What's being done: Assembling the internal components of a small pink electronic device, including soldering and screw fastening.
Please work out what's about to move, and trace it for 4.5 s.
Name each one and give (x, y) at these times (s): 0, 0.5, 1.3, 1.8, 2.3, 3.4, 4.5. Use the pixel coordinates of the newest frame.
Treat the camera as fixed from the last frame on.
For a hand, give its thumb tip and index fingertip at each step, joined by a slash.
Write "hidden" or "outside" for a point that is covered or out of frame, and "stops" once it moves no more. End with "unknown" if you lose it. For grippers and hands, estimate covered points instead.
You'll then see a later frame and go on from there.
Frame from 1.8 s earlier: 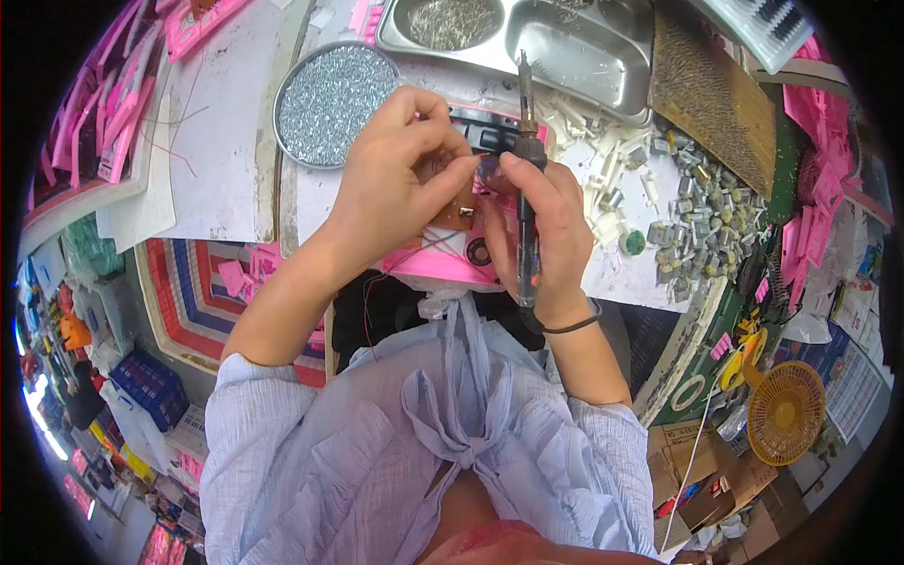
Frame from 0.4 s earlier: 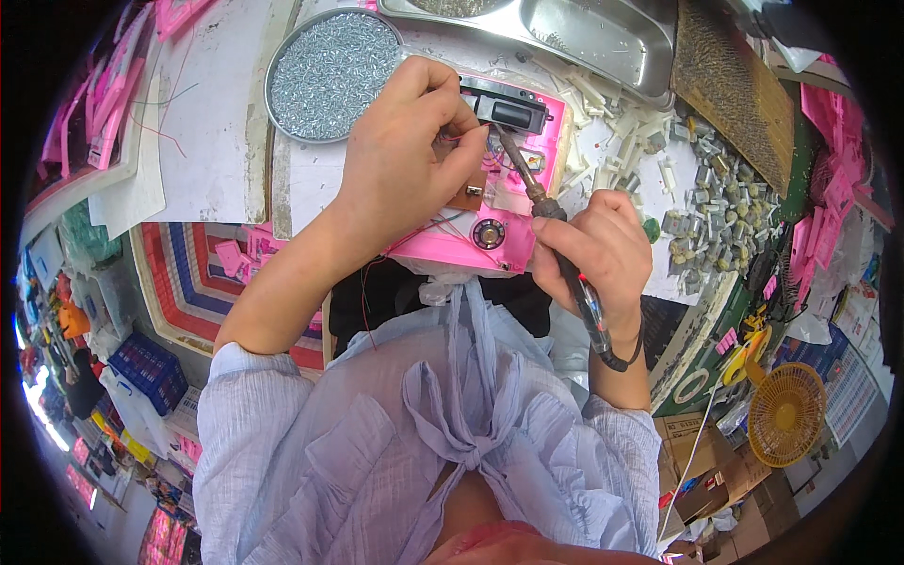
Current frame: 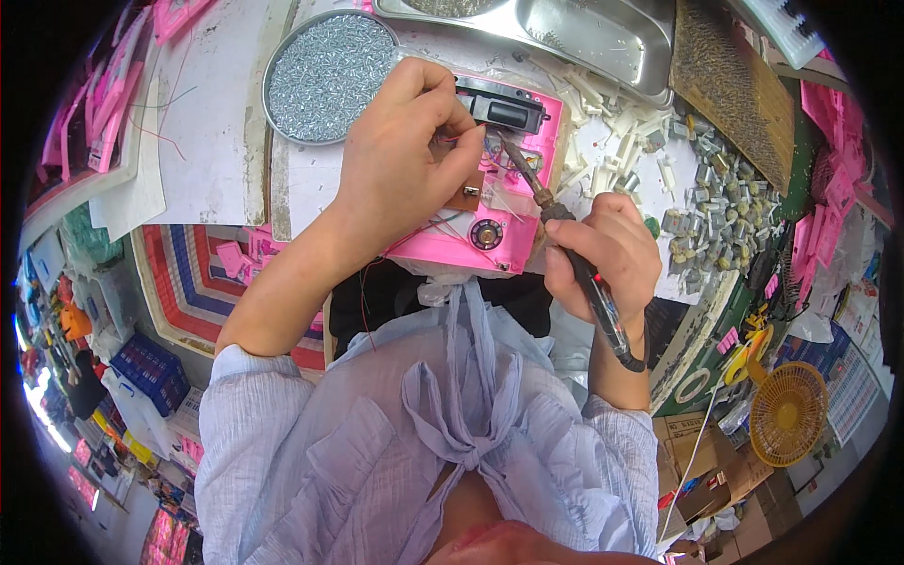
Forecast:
black soldering iron: (564, 237) (564, 234) (562, 226) (566, 228) (571, 234) (643, 276) (506, 223)
left hand: (473, 134)/(460, 128) (471, 135)/(459, 126) (462, 129)/(457, 122) (463, 128)/(459, 121) (470, 132)/(458, 124) (496, 195)/(507, 183) (466, 187)/(472, 174)
right hand: (553, 240)/(556, 222) (547, 230)/(549, 217) (540, 223)/(547, 206) (544, 225)/(552, 207) (553, 232)/(563, 213) (628, 270)/(647, 254) (484, 253)/(472, 218)

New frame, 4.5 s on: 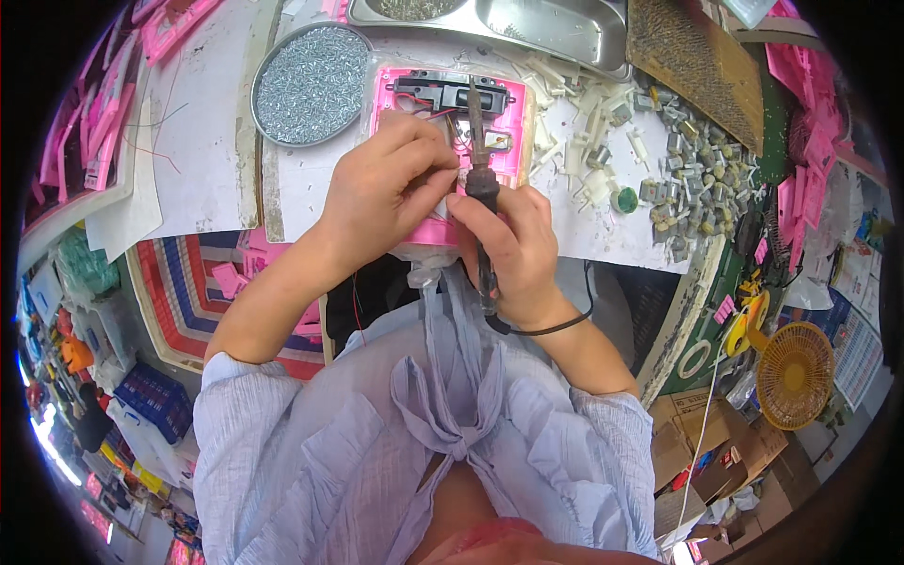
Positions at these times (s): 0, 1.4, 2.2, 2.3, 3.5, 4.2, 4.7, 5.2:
black soldering iron: (483, 201) (628, 215) (587, 235) (586, 236) (575, 234) (596, 244) (600, 245) (583, 245)
left hand: (443, 173)/(447, 159) (458, 184)/(462, 171) (462, 196)/(459, 183) (463, 196)/(460, 183) (457, 200)/(461, 187) stops
right hand: (466, 234)/(449, 196) (602, 248)/(621, 212) (579, 243)/(577, 221) (578, 243)/(575, 221) (554, 235)/(555, 217) (587, 245)/(587, 228) (588, 248)/(590, 228) (564, 244)/(568, 227)

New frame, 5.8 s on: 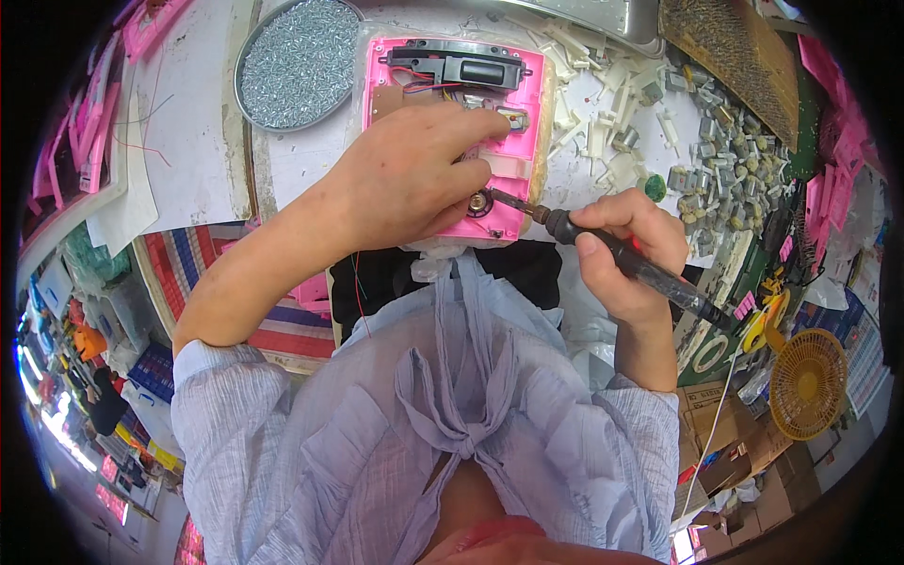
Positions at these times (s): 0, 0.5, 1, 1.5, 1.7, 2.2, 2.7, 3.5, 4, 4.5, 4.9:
black soldering iron: (599, 243) (605, 249) (808, 397) (818, 304) (803, 267) (803, 267) (803, 267) (803, 267) hidden hidden hidden
pink plastic cover: hidden hidden hidden hidden hidden hidden hidden hidden (835, 170) (875, 213) hidden
left hand: (458, 186)/(464, 172) (457, 192)/(465, 176) (434, 178)/(442, 165) (428, 180)/(443, 164) (406, 176)/(440, 146) (428, 202)/(460, 178) (464, 140)/(504, 114) (455, 138)/(483, 117) (447, 139)/(476, 113) (433, 133)/(473, 101) (451, 145)/(486, 113)
right hand: (573, 237)/(581, 219) (584, 243)/(593, 220) (783, 374)/(782, 371) (806, 270)/(800, 275) (806, 290)/(798, 280) (525, 189)/(535, 183) (518, 121)/(547, 125) (607, 117)/(621, 110) (804, 194)/(807, 191) unknown

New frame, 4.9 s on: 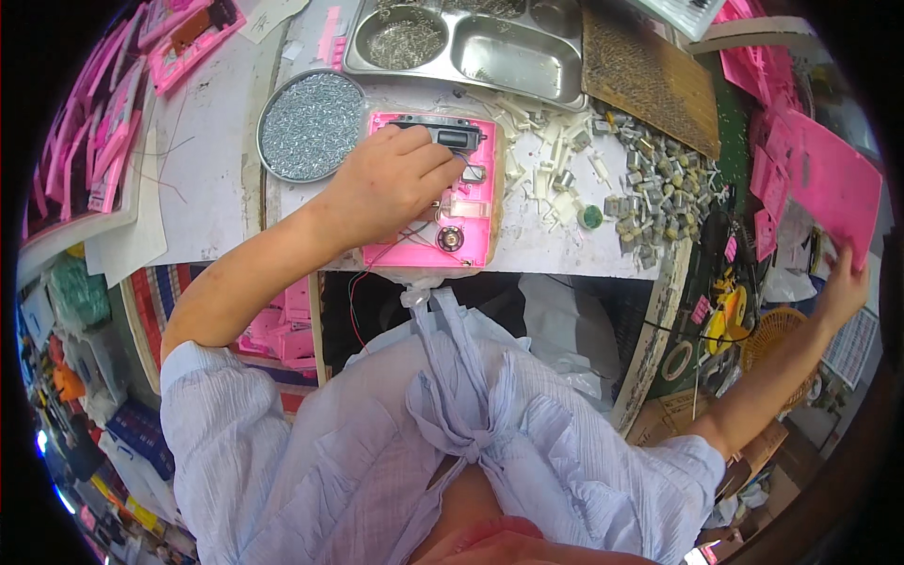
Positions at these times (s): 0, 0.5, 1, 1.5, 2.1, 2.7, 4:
pink plastic cover: (828, 181) (679, 187) (532, 143) (450, 179) (429, 192) stops
left hand: (430, 196)/(457, 171) (462, 182)/(462, 176) (428, 79)/(461, 111) (421, 186)/(397, 110) (397, 208)/(366, 149) (394, 217)/(377, 162) (397, 105)/(381, 109)
right hand: (848, 240)/(848, 233) (708, 246)/(718, 232) (590, 181)/(601, 157) (493, 240)/(524, 184) (475, 218)/(480, 169) (473, 226)/(477, 174) (440, 35)/(441, 49)

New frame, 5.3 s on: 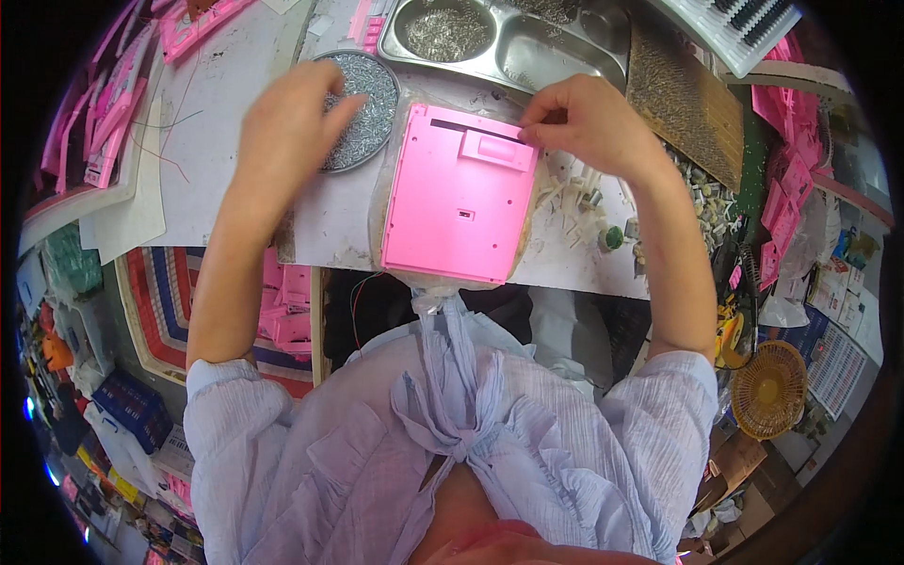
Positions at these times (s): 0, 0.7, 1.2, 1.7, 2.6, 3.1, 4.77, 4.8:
gray electric screwdriver: (768, 42) (768, 42) hidden hidden (735, 128) (709, 374) (648, 366) (645, 368)
left hand: (358, 106)/(336, 100) (346, 137)/(337, 130) (502, 207)/(502, 199) (366, 112)/(356, 100) (382, 144)/(367, 140) (482, 282)/(488, 269) (464, 219)/(470, 203) (464, 219)/(471, 203)
right hand: (528, 134)/(528, 124) (339, 62)/(349, 61) (568, 157)/(578, 155) (489, 254)/(500, 243) (714, 96)/(691, 6) (688, 453)/(716, 367) (571, 367)/(594, 314) (564, 363)/(589, 317)

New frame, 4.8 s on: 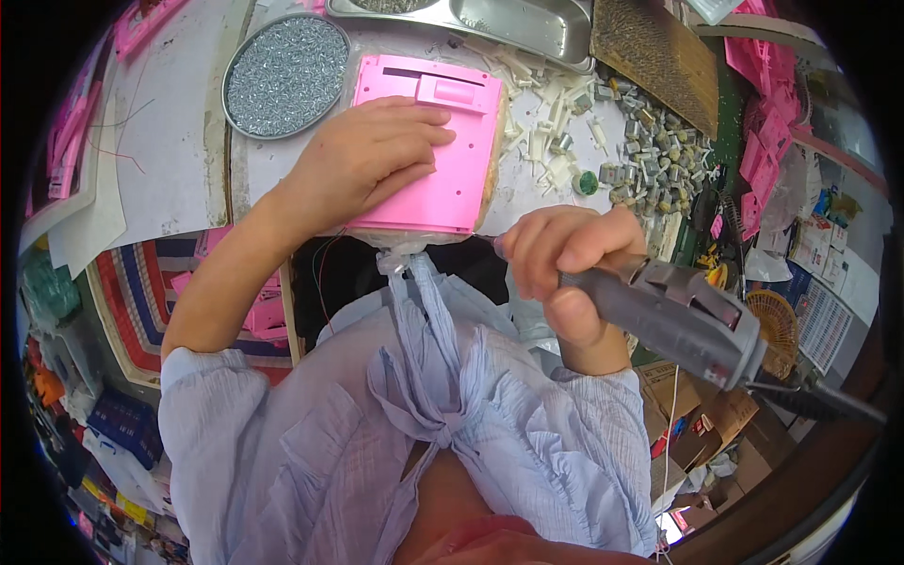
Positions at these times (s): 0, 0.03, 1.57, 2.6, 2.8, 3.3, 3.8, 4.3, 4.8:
gray electric screwdriver: (643, 308) (640, 310) (655, 72) outside outside outside outside (386, 63) (404, 151)
left hand: (427, 170)/(433, 152) (428, 170)/(434, 152) (429, 182)/(442, 160) (383, 149)/(373, 124) (305, 82)/(289, 74) (307, 78)/(297, 78) (327, 118)/(315, 109) (349, 162)/(328, 149) (328, 201)/(320, 196)
right hand: (556, 311)/(577, 251) (547, 308)/(571, 254) (561, 60)/(587, 66) (435, 63)/outside outside outside (344, 37)/(385, 21) (330, 132)/(375, 43) (285, 191)/(329, 148)

